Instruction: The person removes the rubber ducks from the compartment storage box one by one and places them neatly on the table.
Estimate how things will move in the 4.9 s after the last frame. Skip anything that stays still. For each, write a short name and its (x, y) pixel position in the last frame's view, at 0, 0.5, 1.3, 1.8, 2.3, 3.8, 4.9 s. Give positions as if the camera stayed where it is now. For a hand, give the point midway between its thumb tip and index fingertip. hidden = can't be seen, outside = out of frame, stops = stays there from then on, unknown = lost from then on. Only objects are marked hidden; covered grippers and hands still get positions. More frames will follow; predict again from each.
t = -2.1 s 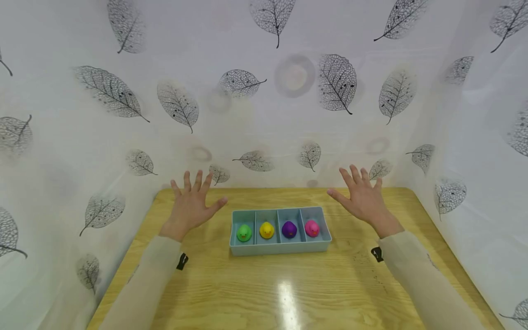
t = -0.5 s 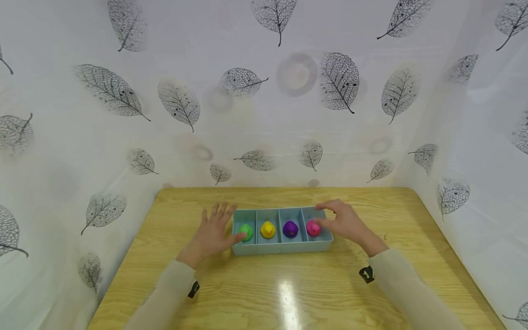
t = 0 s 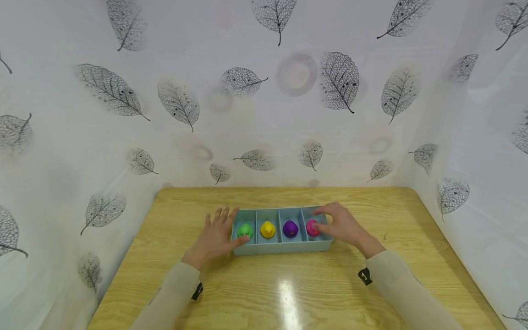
pink rubber duck: (313, 228) (313, 228) (313, 228) (313, 227) (313, 226) (316, 218) (340, 215)
right hand: (314, 221) (313, 225) (314, 227) (313, 227) (312, 228) (315, 221) (339, 215)

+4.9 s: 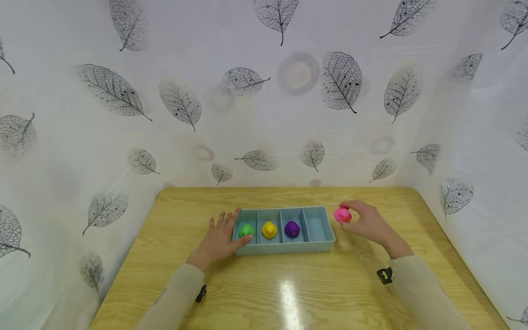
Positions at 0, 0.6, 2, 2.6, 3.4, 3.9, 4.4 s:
pink rubber duck: (342, 215) (349, 220) (349, 228) (349, 228) hidden hidden (349, 228)
right hand: (341, 216) (347, 220) (345, 229) (345, 227) (323, 213) (308, 217) (300, 223)

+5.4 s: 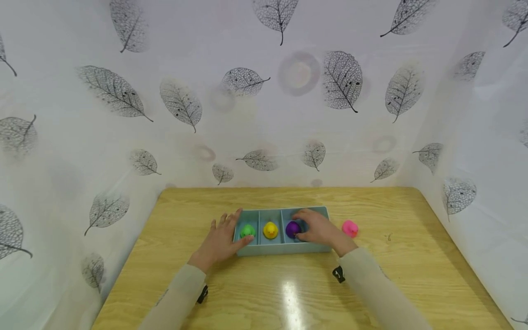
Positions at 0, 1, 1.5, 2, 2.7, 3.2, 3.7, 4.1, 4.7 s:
purple rubber duck: (293, 229) (292, 229) (293, 228) (293, 229) (293, 229) (298, 223) (306, 217) (315, 216) (341, 215)
right hand: (294, 227) (292, 230) (292, 229) (292, 229) (293, 228) (297, 225) (304, 220) (314, 219) (339, 217)

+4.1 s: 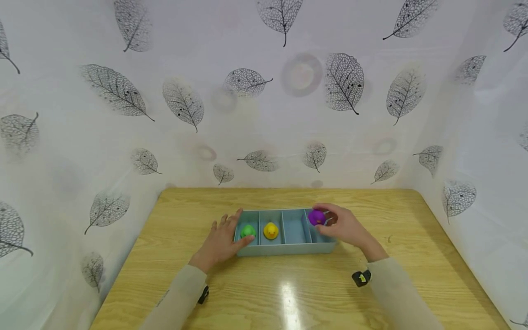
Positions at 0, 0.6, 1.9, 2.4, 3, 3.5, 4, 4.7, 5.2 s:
purple rubber duck: (316, 217) (342, 216) (373, 222) (370, 228) stops
right hand: (315, 220) (339, 218) (371, 222) (368, 230) (365, 232) (366, 231) (365, 230) (361, 214) (337, 210)

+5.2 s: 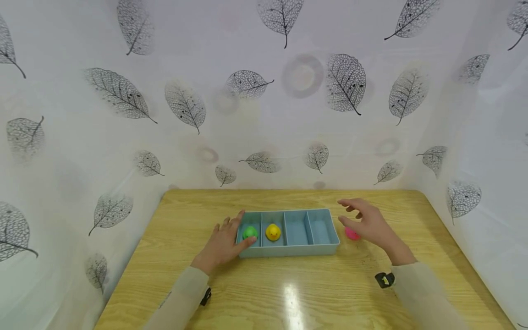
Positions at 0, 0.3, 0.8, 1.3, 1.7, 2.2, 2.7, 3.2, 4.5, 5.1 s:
right hand: (339, 211) (325, 213) (309, 216) (294, 222) (285, 225) (278, 229) (274, 231) stops

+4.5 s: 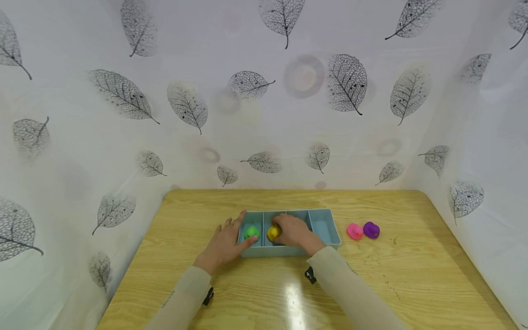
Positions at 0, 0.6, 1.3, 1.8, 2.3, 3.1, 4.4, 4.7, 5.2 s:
yellow rubber duck: (274, 233) (275, 233) (278, 221) (286, 218) (301, 217) (343, 214) (397, 220) (398, 222) (393, 230)
right hand: (273, 234) (273, 233) (276, 224) (282, 219) (298, 217) (341, 213) (394, 219) (397, 221) (394, 228)

